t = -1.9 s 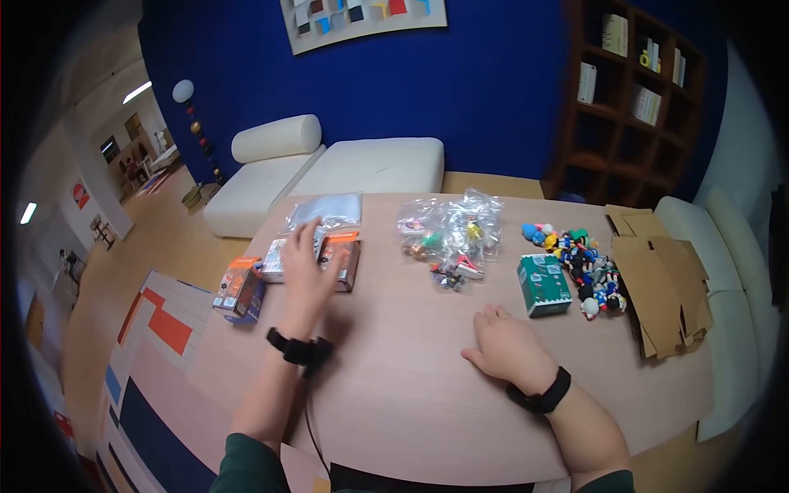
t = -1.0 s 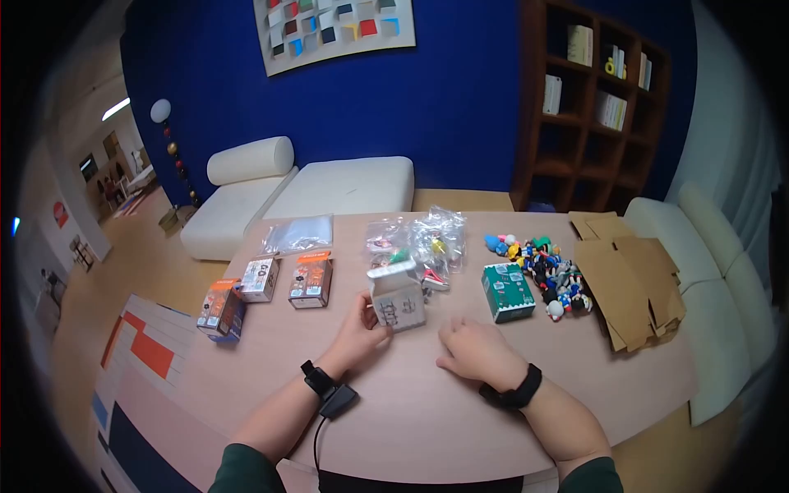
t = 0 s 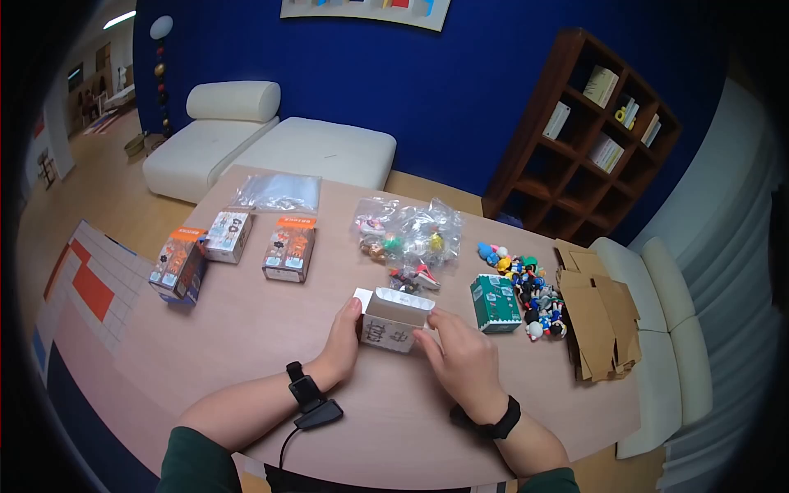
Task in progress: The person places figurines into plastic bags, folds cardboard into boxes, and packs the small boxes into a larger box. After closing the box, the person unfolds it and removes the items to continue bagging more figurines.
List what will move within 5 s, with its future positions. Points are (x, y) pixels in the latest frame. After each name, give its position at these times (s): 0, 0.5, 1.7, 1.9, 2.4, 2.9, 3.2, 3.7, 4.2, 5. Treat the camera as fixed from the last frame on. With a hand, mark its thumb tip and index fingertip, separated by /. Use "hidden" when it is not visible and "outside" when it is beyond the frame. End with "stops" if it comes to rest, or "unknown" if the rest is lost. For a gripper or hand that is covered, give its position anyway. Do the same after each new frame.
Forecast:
white printed small box: (392, 322) (399, 311) (380, 302) (379, 302) (390, 311) (392, 311) (397, 313) (408, 320) (401, 322) (346, 271)
bagged red and white figurine: (424, 272) (424, 272) (439, 336) (441, 332) (441, 337) (438, 337) (432, 346) (477, 326) (399, 311) hidden
bagged dark multicolored figurine: (401, 279) (401, 279) (401, 279) (401, 279) (401, 279) (401, 279) (401, 279) (401, 279) (401, 279) (395, 295)
left hand: (362, 298)/(377, 299) (390, 327)/(386, 283) (378, 308)/(353, 262) (378, 308)/(354, 262) (388, 318)/(365, 267) (389, 318)/(371, 271) (389, 321)/(371, 271) (398, 337)/(388, 282) (402, 347)/(381, 281) (350, 286)/(301, 235)
right hand: (422, 336)/(433, 318) (424, 319)/(429, 299) (438, 364)/(435, 349) (445, 346)/(446, 338) (434, 355)/(444, 342) (441, 334)/(441, 328) (428, 357)/(436, 348) (464, 341)/(471, 316) (422, 330)/(411, 306) (399, 317)/(402, 290)

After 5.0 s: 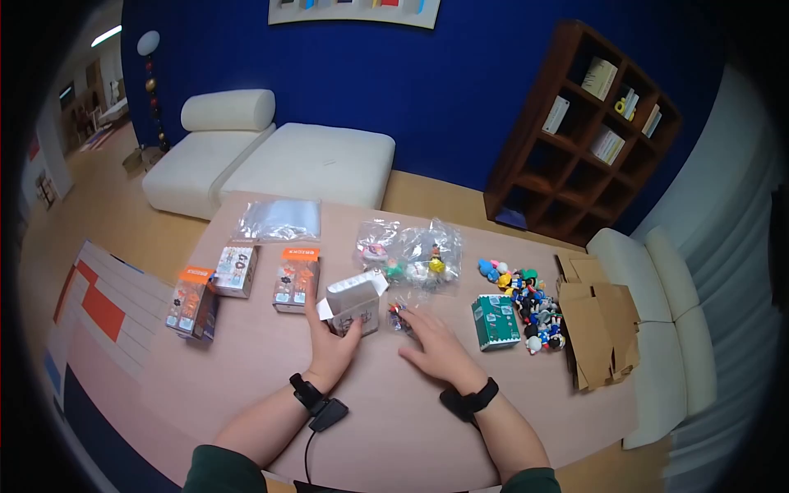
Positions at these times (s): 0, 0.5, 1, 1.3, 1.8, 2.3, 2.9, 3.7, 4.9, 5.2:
bagged dark multicolored figurine: (401, 316) (422, 345) (424, 344) (437, 333) (438, 347) (439, 356) (440, 342) (443, 354) (401, 284) (459, 295)
left hand: (358, 322)/(307, 279) (359, 337)/(294, 298) (415, 345)/(391, 311) (431, 343)/(400, 299) (430, 352)/(433, 338) (424, 343)/(429, 333) (428, 353)/(425, 336) (429, 339)/(433, 345) (419, 336)/(429, 334) (334, 285)/(322, 255)
right hand: (404, 345)/(406, 321) (443, 349)/(441, 339) (442, 356)/(444, 337) (453, 340)/(470, 314) (452, 344)/(457, 319) (453, 347)/(449, 340) (447, 350)/(447, 330) (432, 367)/(439, 337) (402, 288)/(404, 262) (452, 293)/(458, 268)

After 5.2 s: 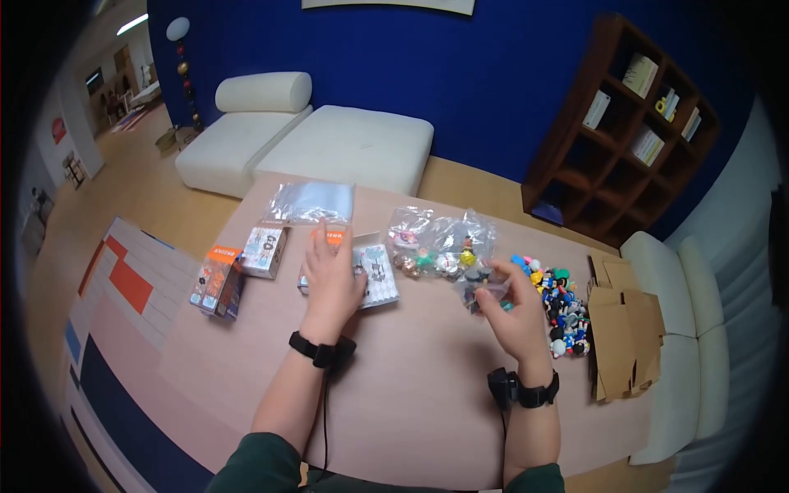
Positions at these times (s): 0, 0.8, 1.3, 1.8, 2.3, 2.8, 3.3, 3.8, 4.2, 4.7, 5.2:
white printed small box: (376, 272) (432, 313) (434, 318) (435, 315) (437, 318) (432, 319) (429, 325) (427, 321) (417, 302) (533, 302) (537, 307)
bagged dark multicolored figurine: (486, 293) (447, 306) (435, 320) hidden hidden hidden hidden hidden hidden hidden hidden
left hand: (360, 272)/(350, 241) (433, 333)/(432, 283) (440, 339)/(427, 284) (413, 315)/(426, 284) (429, 318)/(436, 303) (418, 309)/(433, 295) (420, 315)/(434, 301) (437, 324)/(437, 295) (399, 283)/(417, 277) (415, 291)/(428, 290) (396, 282)/(399, 308)
right hand: (479, 291)/(488, 264) (460, 315)/(457, 305) (436, 342)/(442, 317) (456, 316)/(452, 300) (449, 307)/(453, 272) (455, 303)/(454, 292) (451, 322)/(452, 310) (441, 328)/(447, 316) (417, 336)/(434, 283) (519, 319)/(546, 291) (548, 319)/(565, 302)

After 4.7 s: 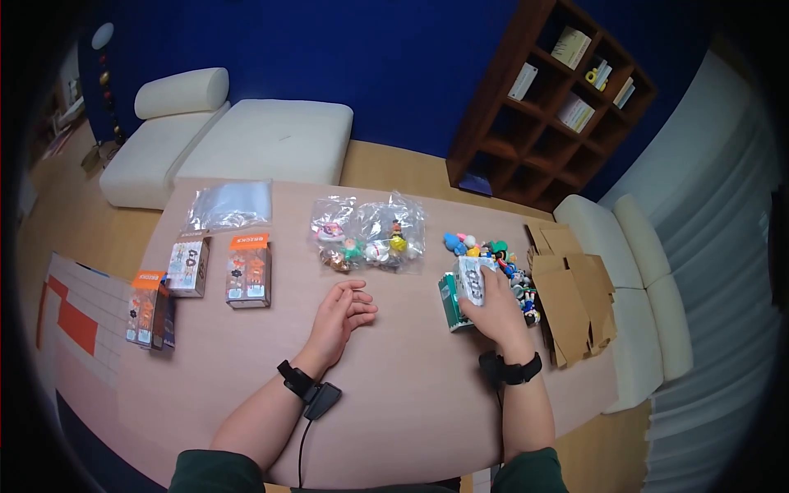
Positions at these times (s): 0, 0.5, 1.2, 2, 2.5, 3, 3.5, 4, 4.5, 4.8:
orange small box: (248, 270) (248, 270) (248, 270) (313, 292) (363, 324) (374, 323) (378, 330) (376, 330) (309, 279) (294, 274)
left hand: (347, 288)/(361, 284) (326, 281)/(334, 310) (341, 287)/(347, 300) (334, 342)/(291, 257) (353, 359)/(364, 305) (363, 335)/(359, 298) (365, 333)/(361, 293) (354, 337)/(360, 303) (323, 305)/(278, 259) (307, 298)/(252, 260)
right hand: (462, 300)/(486, 268) (494, 298)/(509, 277) (400, 360)/(397, 342) (408, 359)/(397, 334) (404, 358)/(395, 328) (403, 356)/(389, 338) (403, 354)/(406, 315) (403, 350)/(413, 310) (396, 304)/(402, 270) (383, 259)/(390, 226)

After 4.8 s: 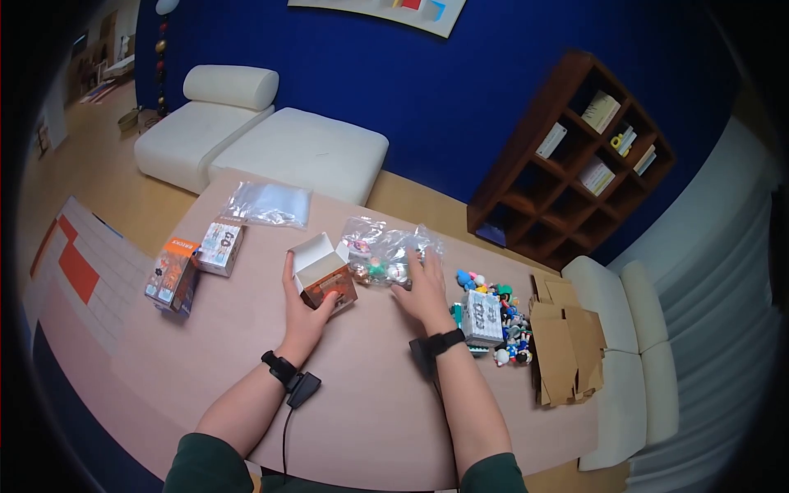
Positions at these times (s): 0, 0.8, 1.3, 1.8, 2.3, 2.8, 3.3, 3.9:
orange small box: (324, 275) (331, 283) (349, 304) (349, 303) (349, 304) (350, 303) (356, 308) (395, 353)
bagged yellow figurine: (418, 258) (400, 326) (388, 357) (402, 361) (396, 371) (416, 354) (410, 356) (404, 344)
left hand: (332, 296)/(292, 252) (339, 303)/(303, 255) (354, 320)/(323, 267) (354, 319)/(325, 266) (354, 317)/(325, 265) (354, 318)/(327, 266) (358, 325)/(334, 270) (392, 373)/(389, 316)
right hand: (403, 280)/(414, 252) (405, 338)/(400, 320) (397, 341)/(416, 315) (412, 344)/(421, 316) (406, 375)/(407, 354) (414, 360)/(419, 345) (410, 369)/(421, 354) (422, 354)/(426, 344)

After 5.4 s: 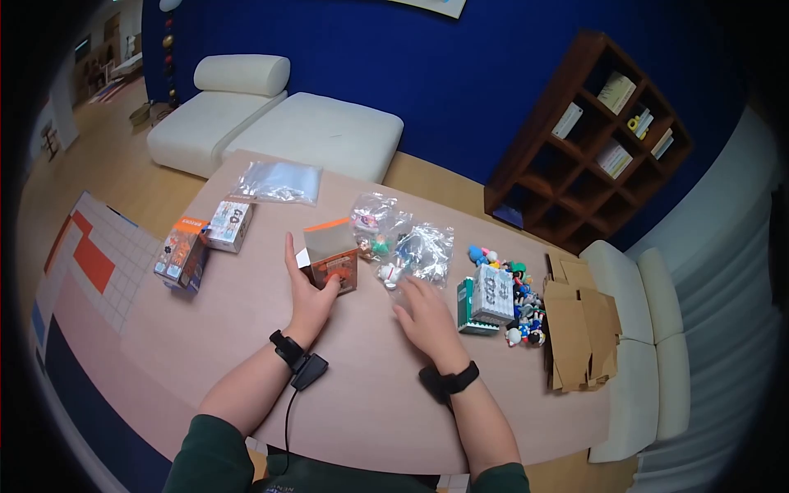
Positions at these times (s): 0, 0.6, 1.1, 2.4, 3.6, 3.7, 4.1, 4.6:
orange small box: (330, 259) (338, 266) (341, 269) (362, 283) (390, 302) stops
bagged white figurine: (391, 274) (400, 318) (408, 335) (430, 322) hidden hidden hidden hidden
left hand: (335, 279)/(290, 234) (339, 283)/(299, 235) (343, 287)/(303, 237) (359, 299)/(324, 243) (386, 334)/(378, 268) (385, 332)/(375, 266) (382, 322)/(360, 266) (377, 319)/(370, 271)
right hand: (398, 308)/(404, 283) (393, 355)/(394, 323) (404, 357)/(410, 338) (434, 331)/(448, 311) (392, 317)/(394, 307) (390, 325)/(391, 312) (410, 324)/(412, 305) (400, 319)/(403, 296)

